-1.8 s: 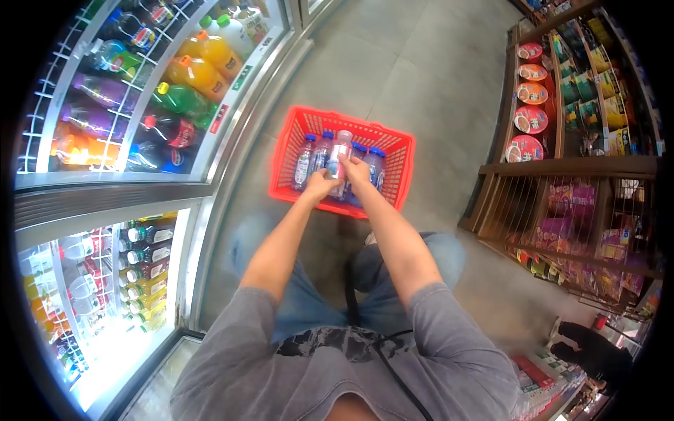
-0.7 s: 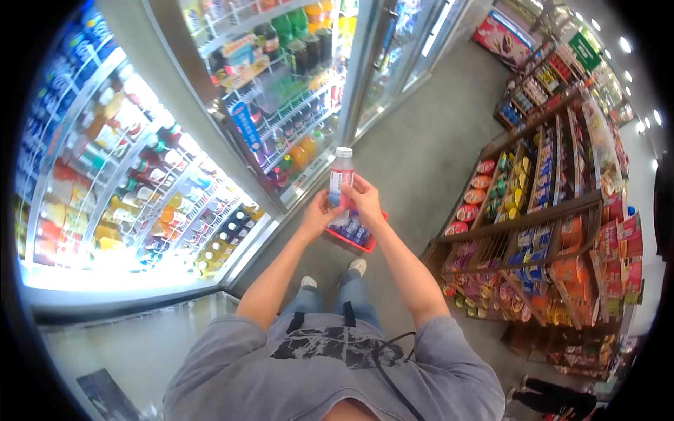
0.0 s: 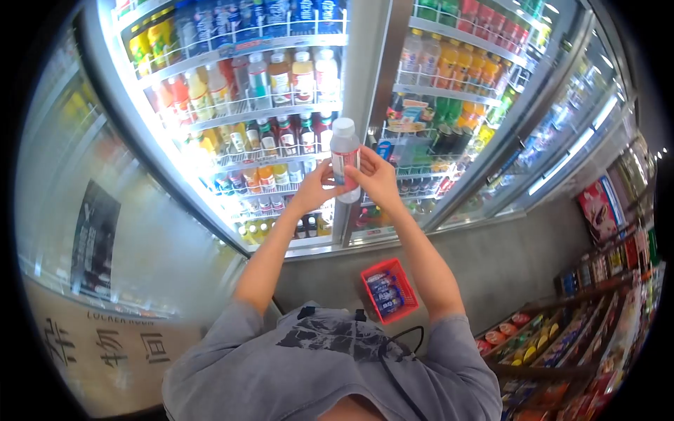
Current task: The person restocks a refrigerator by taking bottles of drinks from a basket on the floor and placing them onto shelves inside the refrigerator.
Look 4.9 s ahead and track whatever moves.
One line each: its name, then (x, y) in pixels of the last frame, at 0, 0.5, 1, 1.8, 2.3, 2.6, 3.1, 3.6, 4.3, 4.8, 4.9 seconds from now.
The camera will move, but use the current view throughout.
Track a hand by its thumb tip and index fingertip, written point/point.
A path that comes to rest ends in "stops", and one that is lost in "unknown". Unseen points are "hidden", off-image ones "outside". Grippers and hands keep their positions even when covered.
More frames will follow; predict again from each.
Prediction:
pink drink bottle with white cap: (345, 160) (293, 134) (242, 100) (235, 80) (238, 79) (240, 76) (239, 78) (235, 84) stops
left hand: (345, 190)/(338, 159) (298, 161)/(288, 141) (240, 116)/(233, 104) (232, 93)/(224, 84) (235, 93)/(228, 85) (230, 88)/(227, 79) (234, 88)/(227, 83) (280, 95)/(282, 87) (419, 252)/(424, 250) (382, 265)/(385, 263) (382, 272)/(385, 270)
right hand: (347, 171)/(355, 146) (296, 145)/(302, 121) (235, 107)/(244, 85) (228, 87)/(235, 67) (233, 87)/(245, 66) (233, 82)/(246, 67) (235, 85)/(244, 70) (299, 119)/(302, 107) (453, 271)/(459, 266) (419, 299)/(421, 297) (417, 300)/(419, 299)

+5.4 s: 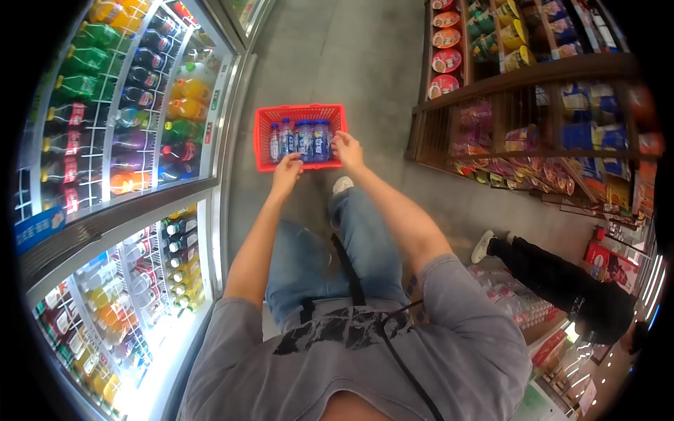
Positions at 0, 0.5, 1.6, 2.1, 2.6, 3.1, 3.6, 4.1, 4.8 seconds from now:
blue Mizone bottle with yellow fruit label: (321, 141) (321, 141) (320, 139) (321, 138) (313, 131) (253, 125) (47, 256) hidden hidden
left hand: (300, 162)/(300, 155) (313, 156)/(309, 149) (318, 156)/(313, 150) (320, 151)/(312, 147) (314, 155)/(307, 146) (260, 177)/(245, 150) (99, 356)/(67, 295) unknown
right hand: (336, 135)/(336, 132) (326, 129)/(327, 130) (316, 147)/(327, 142) (318, 145)/(328, 138) (310, 143)/(319, 131) (244, 148)/(284, 93) unknown

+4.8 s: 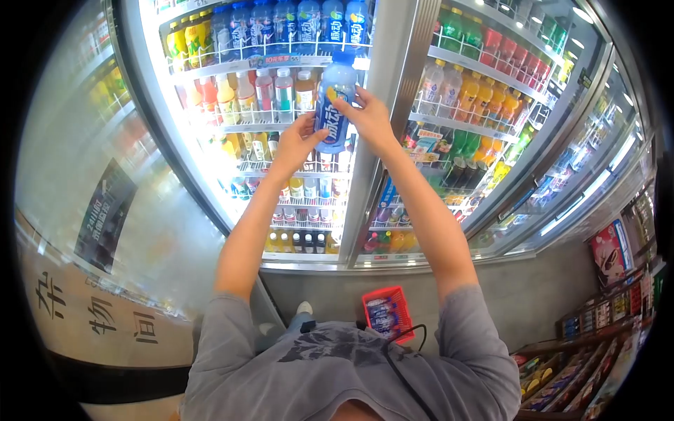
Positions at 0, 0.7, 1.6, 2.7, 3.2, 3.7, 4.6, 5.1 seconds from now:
blue Mizone bottle with yellow fruit label: (335, 103) (326, 44) (340, 9) (352, 5) (358, 8) (360, 14) (359, 19) (359, 22)
left hand: (326, 133)/(316, 116) (317, 70)/(309, 55) (337, 29)/(333, 15) (346, 24)/(343, 16) (347, 25)/(346, 15) (348, 34)/(346, 28) (348, 38)/(342, 34) (375, 28)/(378, 19)
right hand: (336, 103)/(346, 88) (317, 49)/(338, 32) (331, 21)/outside (342, 14)/outside (348, 17)/(369, 2) (343, 25)/(368, 17) (346, 27)/(373, 20) (395, 56)/(414, 44)

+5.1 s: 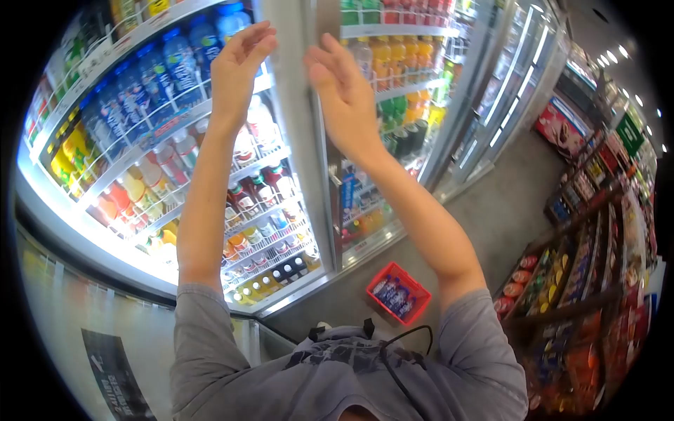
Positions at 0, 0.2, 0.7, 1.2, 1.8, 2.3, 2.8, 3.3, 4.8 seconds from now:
blue Mizone bottle with green lime label: (399, 298) (399, 298) (399, 298) (399, 298) (399, 298) (399, 298) (397, 297) (398, 297) (391, 273)
left hand: (271, 40)/(268, 26) (385, 69)/(384, 49) (510, 190)/(509, 177) (431, 254)/(430, 244) (398, 290)/(396, 284) (397, 299)/(395, 294) (394, 301)/(391, 297) (395, 303)/(393, 302) (390, 294)/(380, 276)
right hand: (316, 70)/(330, 41) (448, 105)/(457, 87) (537, 214)/(538, 205) (468, 266)/(471, 261) (426, 293)/(428, 291) (410, 297)/(412, 299) (402, 298)/(406, 299) (395, 302)/(398, 302) (393, 286)/(399, 273)

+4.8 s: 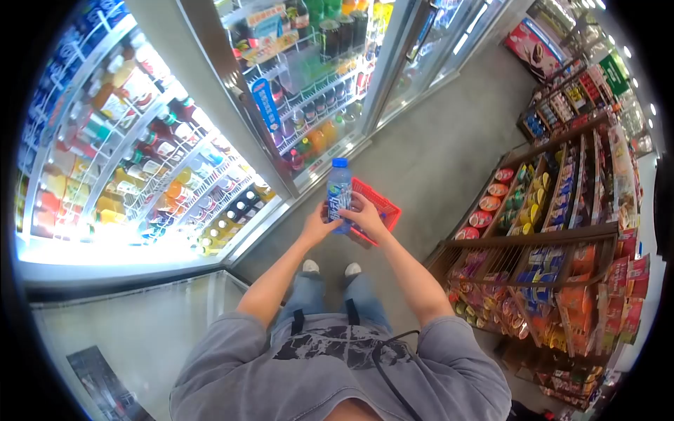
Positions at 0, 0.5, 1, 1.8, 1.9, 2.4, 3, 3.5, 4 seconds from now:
blue Mizone bottle with green lime label: (338, 196) (303, 179) (221, 155) (55, 103) hidden hidden hidden hidden hidden
left hand: (340, 222)/(327, 201) (317, 217)/(286, 188) (253, 202)/(206, 170) (71, 135)/(53, 123) (59, 121)/(45, 113) unknown
right hand: (341, 212)/(348, 193) (310, 198)/(311, 168) (231, 196)/(235, 124) (50, 136)/(61, 84) (40, 125)/(58, 68) unknown

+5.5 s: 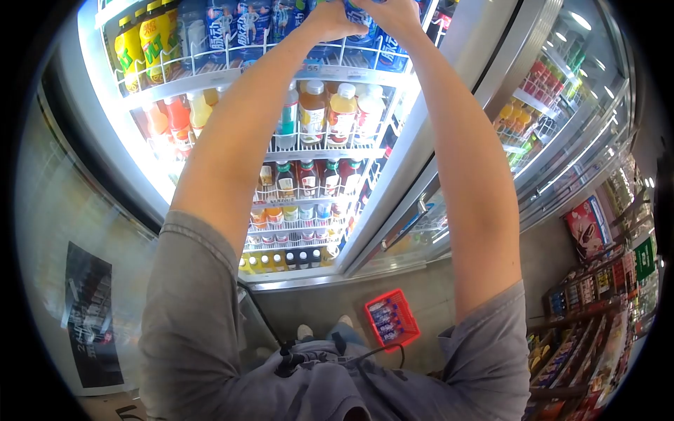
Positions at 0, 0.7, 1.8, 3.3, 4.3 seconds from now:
left hand: (363, 32)/(340, 8) (367, 40)/(346, 26) (351, 54)/(345, 35) (402, 327)/(403, 317) (392, 317)/(393, 311)
right hand: outside (353, 13)/(385, 4) (366, 81)/(379, 62) (443, 355)/(446, 350) (411, 321)/(413, 320)

